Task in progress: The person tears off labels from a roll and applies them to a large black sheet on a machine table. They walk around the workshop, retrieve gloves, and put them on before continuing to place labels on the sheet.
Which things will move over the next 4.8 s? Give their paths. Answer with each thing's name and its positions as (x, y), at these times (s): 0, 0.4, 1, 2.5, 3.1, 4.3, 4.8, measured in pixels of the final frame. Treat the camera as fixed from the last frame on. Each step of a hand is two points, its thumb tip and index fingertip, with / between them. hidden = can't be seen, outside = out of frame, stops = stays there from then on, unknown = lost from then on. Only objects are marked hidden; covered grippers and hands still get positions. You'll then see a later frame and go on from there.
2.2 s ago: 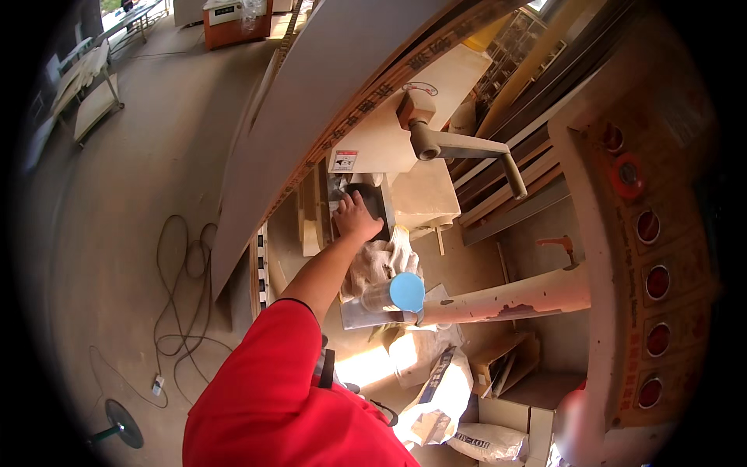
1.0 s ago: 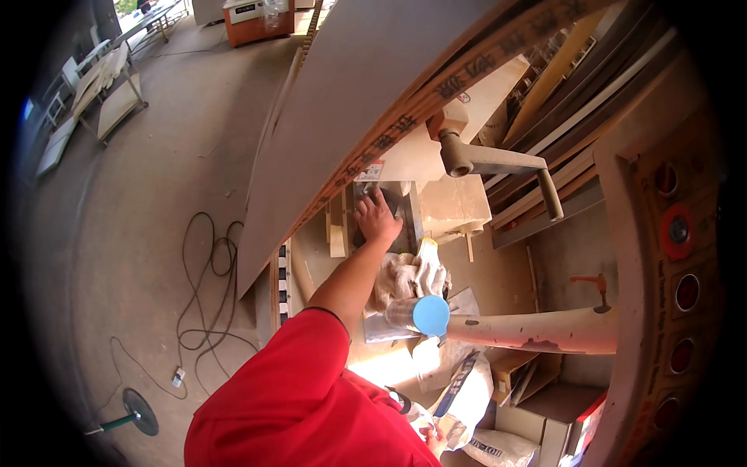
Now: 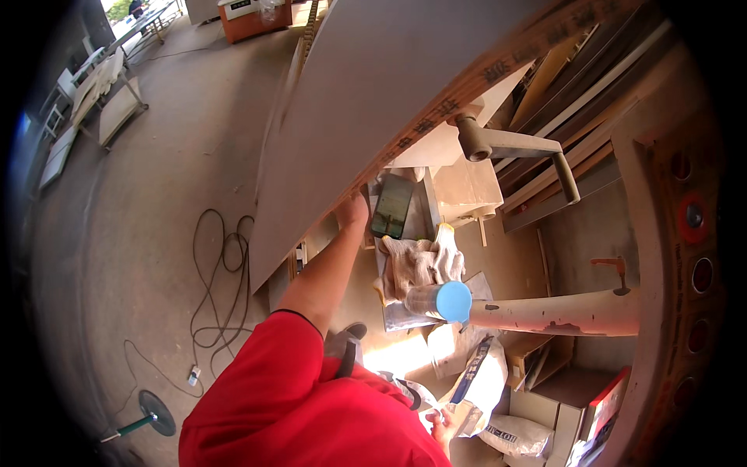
long white label strip: (418, 395) (422, 415) outside outside outside outside outside
left hand: (355, 191)/(343, 185) (354, 200)/(353, 194) outside outside outside outside outside
right hand: (435, 416)/(440, 411) (432, 432)/(439, 426) outside unknown

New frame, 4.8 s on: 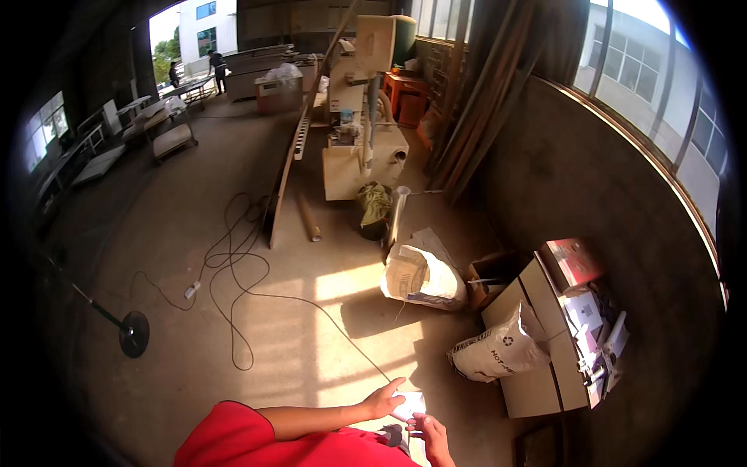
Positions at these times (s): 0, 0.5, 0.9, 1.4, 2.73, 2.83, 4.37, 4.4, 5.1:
long white label strip: (409, 405) (317, 308) (283, 258) (255, 193) (254, 156) (253, 157) (93, 316) (90, 323) hidden
left hand: (401, 398)/(401, 379) (314, 305)/(301, 295) (278, 258)/(269, 256) (252, 193)/(246, 190) (249, 159)/(242, 162) (248, 160)/(241, 163) (77, 329)/(72, 352) (73, 335)/(70, 359) unknown
right hand: (424, 417)/(412, 416) (326, 309)/(324, 305) (288, 258)/(286, 251) (258, 195)/(258, 197) (259, 147)/(259, 154) (258, 148)/(258, 155) (117, 293)/(114, 303) (113, 299)/(110, 309) (66, 378)/(64, 383)

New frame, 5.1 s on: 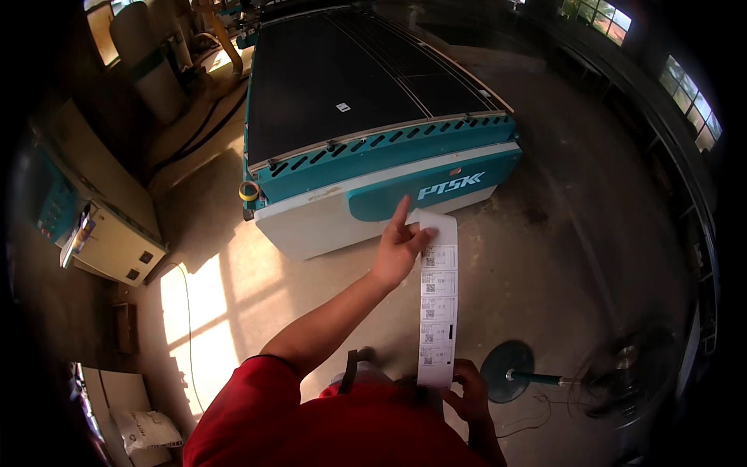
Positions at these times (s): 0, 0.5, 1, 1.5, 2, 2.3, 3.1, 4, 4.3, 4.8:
long white label strip: (438, 299) (507, 218) (515, 114) (564, 110) (546, 82) (528, 62) (480, 51) (491, 80) (486, 79) (486, 76)
white QR code label: hidden hidden hidden hidden hidden hidden (478, 44) (432, 66) (449, 70) (450, 71)
left hand: (431, 233)/(405, 202) (516, 215)/(506, 221) (549, 148)/(547, 145) (567, 115)/(565, 108) (552, 86)/(547, 82) (535, 68)/(530, 61) (488, 52)/(479, 50) (498, 75)/(491, 80) (493, 74)/(487, 78) (491, 72)/(484, 78)
right hand: (441, 388)/(447, 370) (523, 233)/(518, 218) (555, 146)/(549, 148) (569, 121)/(568, 117) (557, 90)/(554, 81) (538, 60)/(535, 53) (474, 42)/(473, 42) (431, 66)/(432, 65) (445, 69)/(446, 67) (454, 72)/(449, 72)

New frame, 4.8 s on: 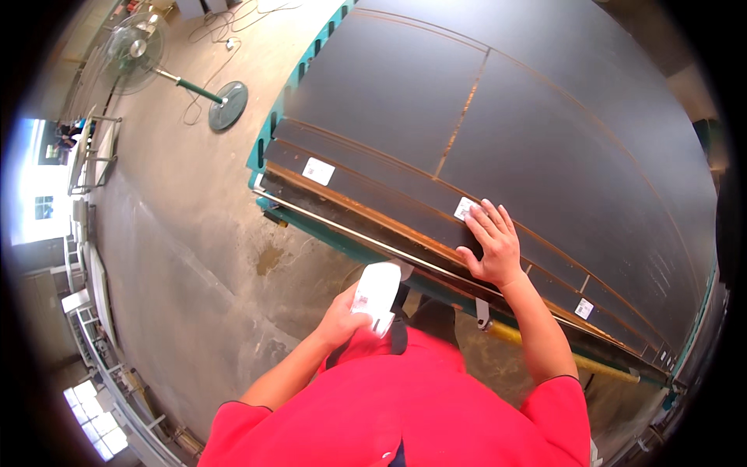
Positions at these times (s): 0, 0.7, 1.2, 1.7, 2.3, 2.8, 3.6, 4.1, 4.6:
long white label strip: (377, 294) (392, 281) (529, 352) (600, 425) (641, 404) (655, 382) (662, 381) (671, 377) (668, 377)
white QR code label: hidden hidden hidden hidden hidden (678, 372) (682, 351) stops
left hand: (368, 318)/(380, 285) (394, 305)/(403, 277) (518, 367)/(527, 350) (594, 429)/(593, 425) (642, 405)/(637, 404) (656, 383)/(654, 382) (664, 381)/(661, 378) (672, 380)/(673, 370) (666, 383)/(665, 372)
right hand: (463, 242)/(469, 216) (414, 317)/(415, 291) (527, 384)/(544, 371) (592, 439)/(601, 435) (643, 410)/(645, 408) (676, 375)/(676, 375) (675, 355)/(679, 351) (675, 360)/(680, 354) (668, 382)/(671, 381)

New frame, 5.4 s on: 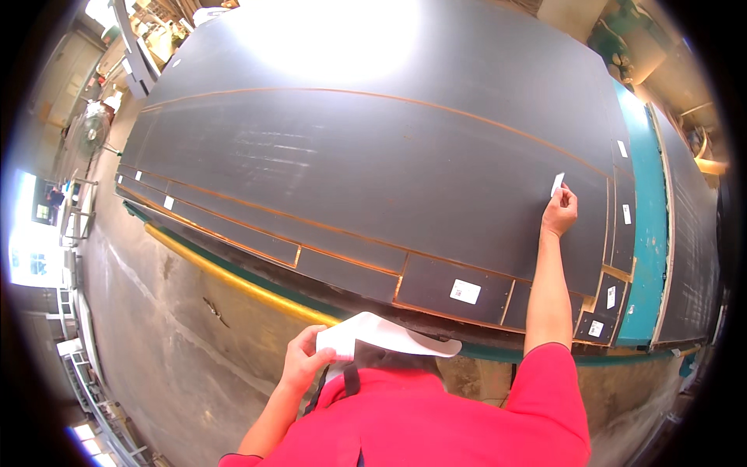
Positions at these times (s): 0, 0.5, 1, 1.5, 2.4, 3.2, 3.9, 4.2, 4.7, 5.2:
long white label strip: (368, 333) (378, 319) (330, 338) (224, 370) (122, 311) (120, 279) (124, 279) (135, 272) (152, 260) (174, 268)
white QR code label: (558, 183) (529, 196) (494, 211) stops
white QR code label: hidden hidden hidden hidden (122, 310) (120, 291) (125, 278) (136, 270) (152, 254) (188, 219)
left hand: (334, 350)/(330, 331) (357, 317)/(362, 309) (305, 332)/(318, 324) (208, 375)/(221, 370) (140, 347)/(143, 333) (126, 304)/(131, 293) (123, 290)/(127, 286) (134, 283)/(139, 278) (153, 270)/(159, 266) (170, 282)/(176, 278)
right hand: (553, 184)/(552, 185) (480, 233)/(491, 201) (495, 254)/(501, 230) (243, 390)/(241, 367) (105, 280)/(107, 287) (109, 253)/(111, 256) (122, 282)/(121, 276) (127, 281)/(121, 268) (154, 269)/(145, 258) (191, 218)/(193, 216)

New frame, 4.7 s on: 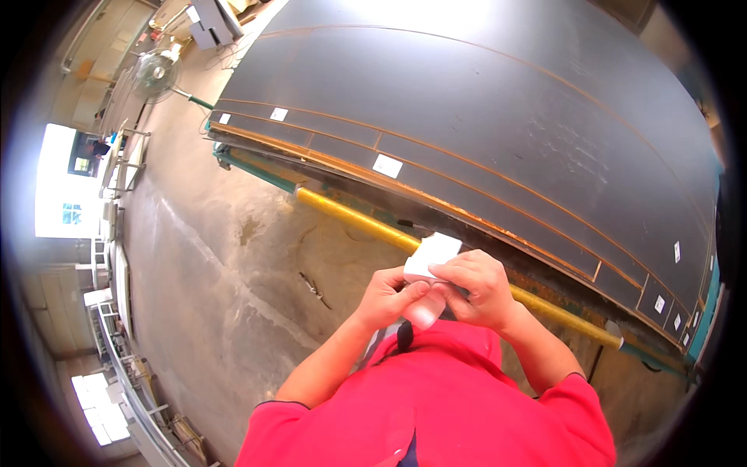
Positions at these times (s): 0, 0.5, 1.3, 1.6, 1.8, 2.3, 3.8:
long white label strip: (430, 271) (431, 275) (410, 274) (411, 274) (411, 275) (401, 270) (154, 187)
white QR code label: (430, 259) (487, 208) (531, 204) (534, 206) (533, 206) (529, 204) hidden
left hand: (425, 286)/(432, 278) (426, 298)/(431, 290) (404, 297)/(408, 289) (407, 298)/(412, 291) (407, 299)/(413, 291) (391, 293)/(397, 289) (149, 205)/(155, 199)
right hand: (442, 288)/(435, 270) (500, 209)/(498, 207) (545, 212)/(546, 213) (549, 213)/(547, 214) (546, 217)/(545, 213) (518, 243)/(534, 203) (155, 164)/(159, 170)

